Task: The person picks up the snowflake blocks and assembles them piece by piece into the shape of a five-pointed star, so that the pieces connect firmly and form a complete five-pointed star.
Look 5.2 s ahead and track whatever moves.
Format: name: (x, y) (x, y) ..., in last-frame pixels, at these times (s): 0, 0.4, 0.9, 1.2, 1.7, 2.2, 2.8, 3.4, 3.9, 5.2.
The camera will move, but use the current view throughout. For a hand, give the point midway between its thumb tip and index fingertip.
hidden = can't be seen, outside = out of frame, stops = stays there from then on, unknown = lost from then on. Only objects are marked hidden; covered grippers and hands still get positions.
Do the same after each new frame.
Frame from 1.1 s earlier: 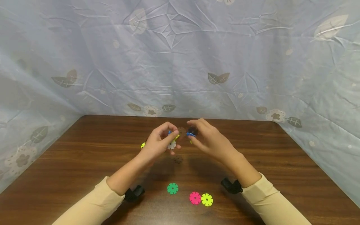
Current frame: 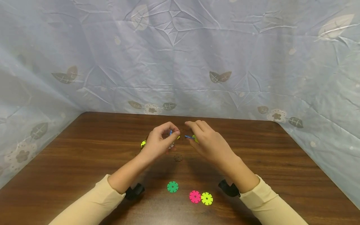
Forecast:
white, blue, yellow and brown snowflake block assembly: (175, 138) (171, 135) (170, 133) (170, 133) (171, 133) (171, 133) (171, 133) (171, 133) (169, 131) (166, 126)
light blue and yellow snowflake block cluster: (192, 137) (191, 133) (190, 130) (190, 130) (190, 130) (190, 130) (192, 131) (191, 131) (189, 131) (185, 132)
left hand: (179, 133) (175, 129) (174, 127) (174, 127) (174, 127) (175, 127) (176, 128) (176, 127) (174, 126) (185, 126)

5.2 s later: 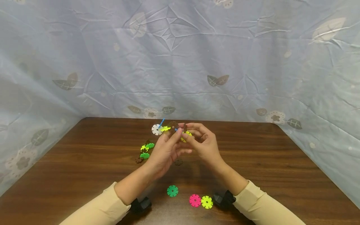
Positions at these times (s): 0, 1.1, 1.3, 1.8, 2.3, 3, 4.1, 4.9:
white, blue, yellow and brown snowflake block assembly: (165, 129) (158, 123) (156, 123) (156, 123) (156, 123) (159, 121) (164, 125) (163, 123)
light blue and yellow snowflake block cluster: (184, 134) (175, 134) (174, 134) (173, 134) (173, 134) (175, 135) (180, 139) (179, 138)
brown snowflake block: (178, 162) (178, 162) (178, 162) (178, 162) (177, 160) (184, 144) (188, 127) (185, 127)
left hand: (184, 129) (178, 127) (177, 126) (176, 126) (175, 127) (177, 129) (182, 134) (182, 133)
right hand: (183, 131) (184, 140) (183, 150) (179, 158) (177, 161) (185, 143) (191, 125) (188, 126)

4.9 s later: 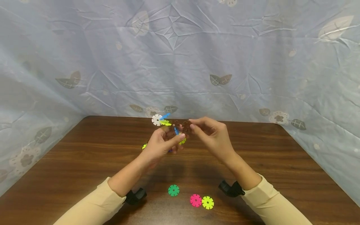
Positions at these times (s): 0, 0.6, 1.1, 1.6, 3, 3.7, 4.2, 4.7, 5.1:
white, blue, yellow and brown snowflake block assembly: (165, 122) (162, 120) (158, 120) (151, 114) (152, 115) (157, 119) (161, 123) stops
light blue and yellow snowflake block cluster: (181, 138) (175, 138) (171, 139) (164, 134) (163, 134) (167, 138) (171, 142) stops
brown snowflake block: (187, 127) (184, 127) (180, 127) (174, 123) (174, 124) (178, 128) (182, 132) stops
green, dark blue and yellow snowflake block cluster: (167, 151) (167, 151) (167, 151) (167, 151) (170, 144) (192, 134) (193, 133) stops
left hand: (183, 132) (180, 128) (177, 128) (171, 124) (171, 124) (175, 128) (179, 132) (180, 133) (178, 130)
right hand: (190, 126) (188, 127) (184, 127) (183, 123) (171, 143) (191, 134) (192, 131) (192, 128) (190, 132)

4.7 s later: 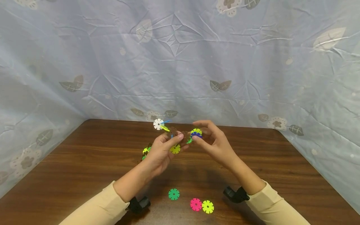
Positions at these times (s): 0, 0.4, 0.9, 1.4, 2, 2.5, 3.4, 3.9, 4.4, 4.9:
white, blue, yellow and brown snowflake block assembly: (165, 128) (164, 127) (165, 128) (163, 125) (167, 127) (165, 125) (163, 124) (162, 122) (160, 120) (159, 117)
light blue and yellow snowflake block cluster: (175, 146) (174, 146) (175, 147) (173, 145) (176, 146) (175, 146) (172, 144) (170, 143) (168, 141) (166, 139)
brown snowflake block: (184, 136) (183, 134) (184, 135) (185, 135) (188, 138) (186, 136) (184, 133) (182, 132) (180, 130) (178, 129)
left hand: (181, 136) (179, 133) (180, 135) (180, 134) (184, 138) (182, 135) (179, 134) (178, 132) (176, 130) (174, 129)
right hand: (193, 132) (191, 135) (193, 136) (195, 141) (196, 143) (194, 138) (190, 133) (190, 133) (196, 133) (193, 137)

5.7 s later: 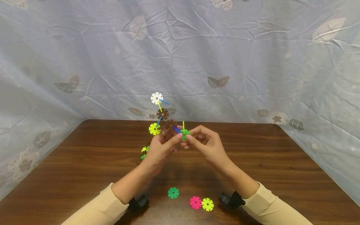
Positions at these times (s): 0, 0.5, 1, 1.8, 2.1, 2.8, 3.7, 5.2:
white, blue, yellow and brown snowflake block assembly: (160, 106) (159, 107) (156, 102) (154, 99) (154, 100) (158, 101) (172, 107) (174, 108)
light blue and yellow snowflake block cluster: (155, 128) (152, 129) (147, 123) (144, 120) (144, 120) (147, 121) (157, 125) (158, 125)
brown snowflake block: (171, 125) (168, 127) (163, 122) (161, 119) (161, 119) (164, 121) (172, 127) (174, 128)
green, dark blue and yellow snowflake block cluster: (182, 132) (180, 133) (175, 129) (172, 127) (172, 128) (175, 130) (183, 137) (183, 140)
teal green snowflake block: (173, 193) (173, 193) (173, 193) (172, 193) (173, 191) (184, 158) (193, 124) (187, 129)
left hand: (180, 132) (180, 131) (175, 127) (173, 125) (173, 125) (175, 128) (185, 136) (184, 138)
right hand: (186, 137) (183, 139) (186, 135) (171, 192) (173, 192) (184, 156) (196, 125) (191, 128)

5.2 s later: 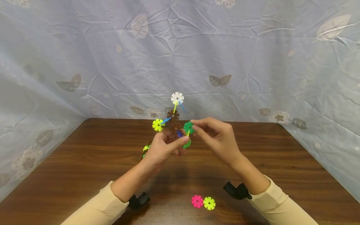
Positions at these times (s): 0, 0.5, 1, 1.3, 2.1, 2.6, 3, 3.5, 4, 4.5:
white, blue, yellow and brown snowflake block assembly: (175, 107) (171, 105) (158, 98) (150, 93) (143, 88) (144, 89) (148, 92) (167, 105) (173, 109) (176, 110)
light blue and yellow snowflake block cluster: (160, 124) (155, 122) (140, 115) (132, 110) (124, 106) (125, 107) (130, 108) (148, 118) (153, 121) (156, 122)
brown snowflake block: (175, 127) (170, 125) (156, 120) (149, 114) (142, 110) (143, 112) (147, 114) (162, 125) (167, 127) (169, 128)
green, dark blue and yellow snowflake block cluster: (185, 139) (180, 138) (165, 133) (158, 128) (151, 125) (152, 126) (155, 128) (167, 139) (172, 142) (174, 144)
teal green snowflake block: (189, 128) (185, 126) (171, 121) (165, 116) (159, 111) (160, 112) (163, 114) (176, 127) (181, 132) (184, 134)
green and brown snowflake block cluster: hidden hidden hidden (146, 158) (146, 158) (146, 158) (162, 144) (192, 131) (198, 131) (200, 132)
left hand: (186, 137) (179, 128) (168, 121) (161, 115) (154, 111) (155, 112) (159, 115) (172, 126) (177, 130) (179, 132)
right hand: (193, 128) (188, 126) (174, 120) (172, 114) (143, 153) (145, 154) (163, 142) (194, 131) (198, 131) (197, 131)

